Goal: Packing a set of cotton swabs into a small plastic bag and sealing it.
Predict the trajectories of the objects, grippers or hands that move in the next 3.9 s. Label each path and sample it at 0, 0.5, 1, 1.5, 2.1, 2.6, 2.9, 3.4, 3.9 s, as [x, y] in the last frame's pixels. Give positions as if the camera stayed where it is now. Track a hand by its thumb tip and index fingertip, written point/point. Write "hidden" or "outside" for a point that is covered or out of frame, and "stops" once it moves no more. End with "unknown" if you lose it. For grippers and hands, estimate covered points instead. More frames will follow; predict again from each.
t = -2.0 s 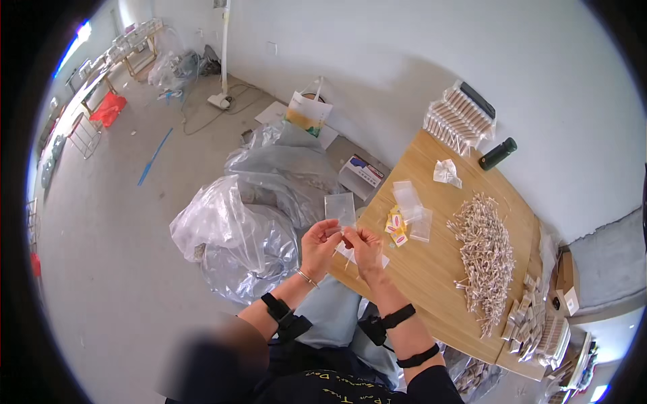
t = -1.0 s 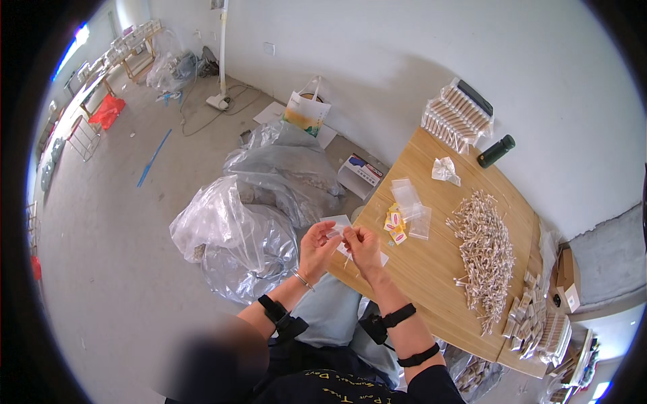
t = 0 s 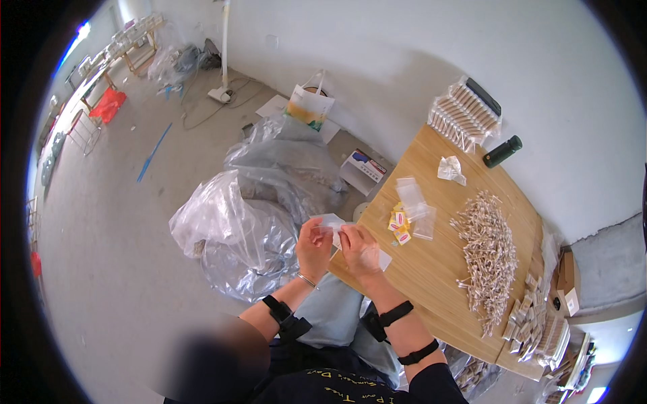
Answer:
small clear plastic bag: [332, 223] [315, 214] [319, 221] [323, 221] [339, 231] [329, 227] stops
left hand: [329, 231]/[322, 221] [314, 223]/[300, 216] [325, 236]/[306, 229] [328, 240]/[330, 245] [337, 247]/[332, 250] [385, 281]/[396, 263] [401, 291]/[410, 282] [400, 290]/[411, 274] [412, 276]/[421, 260]
right hand: [341, 236]/[344, 227] [337, 222]/[336, 218] [345, 227]/[343, 224] [342, 225]/[344, 229] [349, 230]/[351, 228] [484, 295]/[497, 300] [470, 304]/[482, 305] [414, 285]/[429, 273] [453, 290]/[464, 281]

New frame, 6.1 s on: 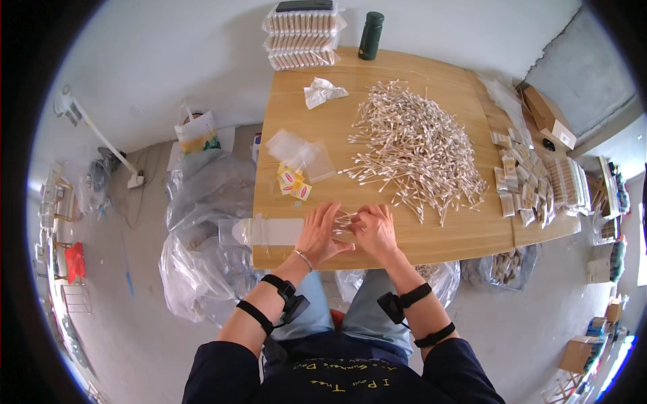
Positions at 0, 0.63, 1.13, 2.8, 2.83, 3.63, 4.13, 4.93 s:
small bunch of cotton swabs: [344, 223] [350, 222] [347, 222] [357, 232] [358, 233] [352, 231] [352, 229] [357, 227]
left hand: [351, 246]/[339, 203] [353, 245]/[341, 200] [354, 246]/[340, 200] [353, 241]/[350, 224] [354, 242]/[351, 225] [350, 211]/[355, 206] [341, 238]/[339, 213] [348, 241]/[349, 217]
right hand: [357, 223]/[356, 216] [367, 215]/[367, 211] [355, 219]/[355, 214] [412, 211]/[413, 205] [415, 210]/[417, 205] [388, 217]/[388, 208] [395, 218]/[394, 213] [386, 230]/[392, 212]

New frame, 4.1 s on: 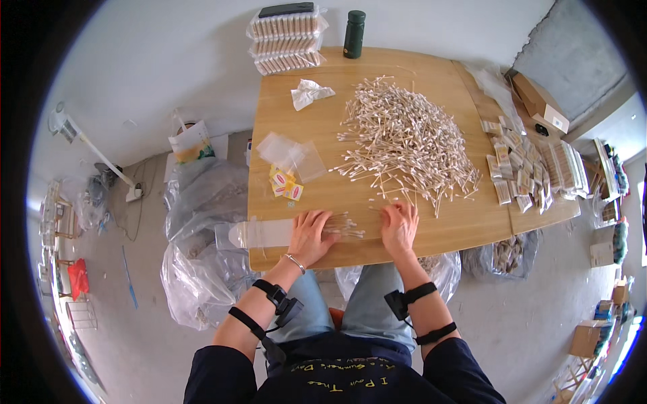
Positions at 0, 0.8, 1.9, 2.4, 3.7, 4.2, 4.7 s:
small bunch of cotton swabs: [345, 227] [349, 225] [337, 225] [327, 218] [334, 220] stops
left hand: [334, 236]/[330, 212] [341, 239]/[340, 215] [357, 255]/[346, 216] [312, 224]/[301, 207] stops
right hand: [386, 213]/[385, 208] [378, 225]/[382, 207] [367, 216]/[371, 199] [319, 238]/[330, 202] [330, 245]/[341, 210] [325, 264]/[339, 227] [325, 240]/[337, 204]

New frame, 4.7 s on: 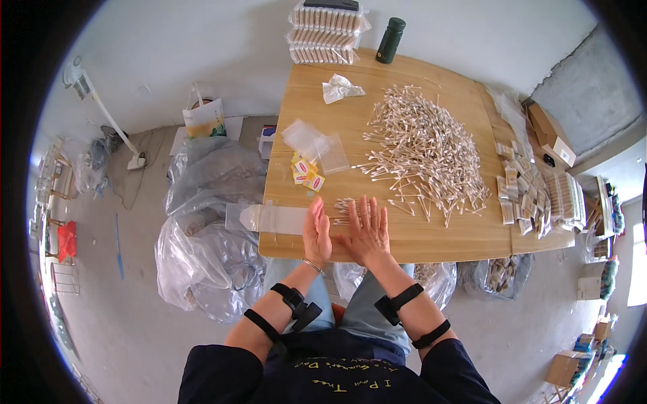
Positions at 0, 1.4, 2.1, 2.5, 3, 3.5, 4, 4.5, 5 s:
small bunch of cotton swabs: [348, 213] [343, 213] [339, 212] [339, 213] [333, 217] stops
left hand: [324, 215]/[319, 198] [316, 210]/[312, 192] [324, 201]/[323, 184] [317, 197]/[319, 180] [309, 200]/[317, 181] [311, 202]/[315, 182] [303, 205]/[304, 190] [311, 209]/[305, 190] [320, 206]/[317, 199]
right hand: [337, 235]/[354, 201] [347, 213]/[351, 187] [352, 202]/[354, 185] [351, 201]/[354, 184] [322, 245]/[336, 208] [342, 211]/[350, 190] [343, 216]/[343, 213] stops

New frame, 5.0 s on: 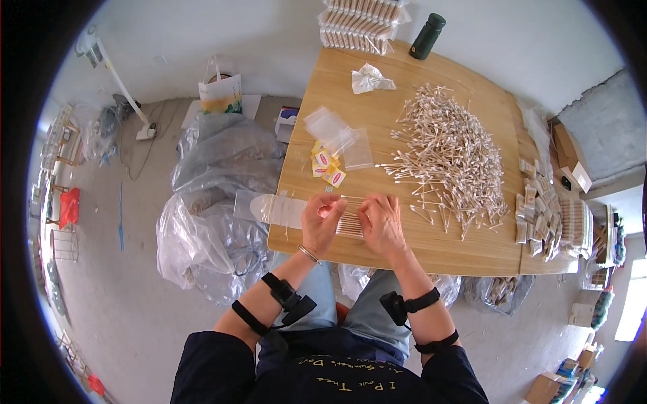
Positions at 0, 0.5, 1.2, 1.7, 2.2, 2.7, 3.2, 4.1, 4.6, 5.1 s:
single cotton swab: hidden [369, 220] [370, 235] [369, 240] [379, 230] [352, 264] [362, 244] hidden hidden hidden
single cotton swab: hidden hidden hidden hidden hidden hidden hidden hidden [392, 205] [390, 236]
left hand: [339, 203]/[336, 194] [361, 261]/[354, 264] [361, 229]/[368, 228] [361, 228]/[363, 221] [351, 271]/[348, 273] [350, 254]/[349, 256] [347, 269]/[341, 267] [348, 227]/[347, 213] [372, 237]/[367, 215] [371, 235]/[368, 233]
right hand: [363, 216]/[364, 211] [371, 229]/[371, 229] [370, 247]/[372, 244] [371, 247]/[375, 242] [376, 245]/[375, 239] [358, 272]/[356, 268] [363, 246]/[360, 250] [361, 205]/[363, 203] [385, 212]/[382, 207] [391, 238]/[393, 235]

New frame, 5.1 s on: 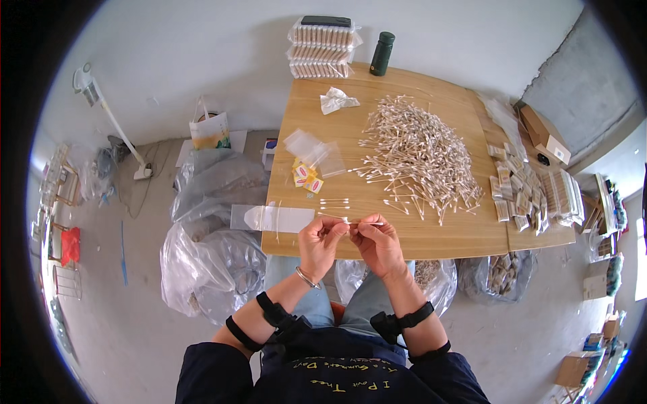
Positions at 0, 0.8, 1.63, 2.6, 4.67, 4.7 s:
single cotton swab: [363, 223] [358, 241] [351, 245] hidden hidden hidden
left hand: [346, 224]/[343, 224] [342, 243]/[342, 235] [342, 253]/[340, 249] [308, 219]/[303, 202] [354, 243]/[340, 203] [354, 244]/[341, 204]
right hand: [363, 225]/[365, 221] [358, 239]/[358, 240] [355, 244]/[351, 254] [323, 248]/[331, 214] [365, 209]/[371, 192] [365, 209]/[371, 193]

